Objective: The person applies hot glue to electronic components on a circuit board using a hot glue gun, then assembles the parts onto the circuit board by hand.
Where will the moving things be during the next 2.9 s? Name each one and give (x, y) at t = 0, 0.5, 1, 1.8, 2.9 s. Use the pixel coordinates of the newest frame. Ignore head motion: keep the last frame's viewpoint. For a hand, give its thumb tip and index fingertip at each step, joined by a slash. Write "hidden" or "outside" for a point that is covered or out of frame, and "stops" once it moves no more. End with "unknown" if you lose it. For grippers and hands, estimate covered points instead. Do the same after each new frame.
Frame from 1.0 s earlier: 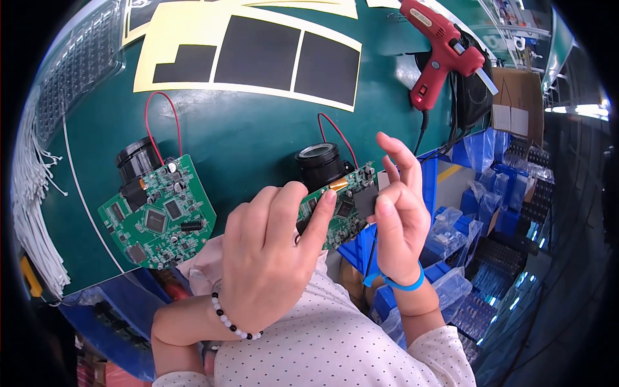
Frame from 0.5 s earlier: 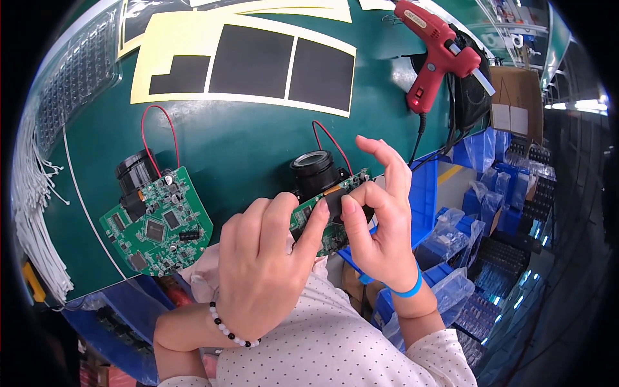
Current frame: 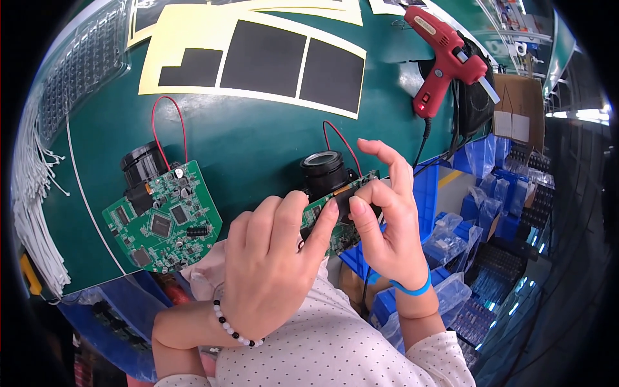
small black square sticker: (345, 202) (422, 132) (398, 129) (374, 128) (332, 174)
left hand: (300, 238)/(327, 209) (303, 238)/(326, 206) (303, 253)/(326, 213) (372, 127)/(357, 125) (310, 206)/(309, 195)
right hand: (349, 205)/(357, 210) (356, 193)/(407, 132) (335, 187)/(386, 122) (325, 183)/(361, 140) (332, 184)/(361, 131)

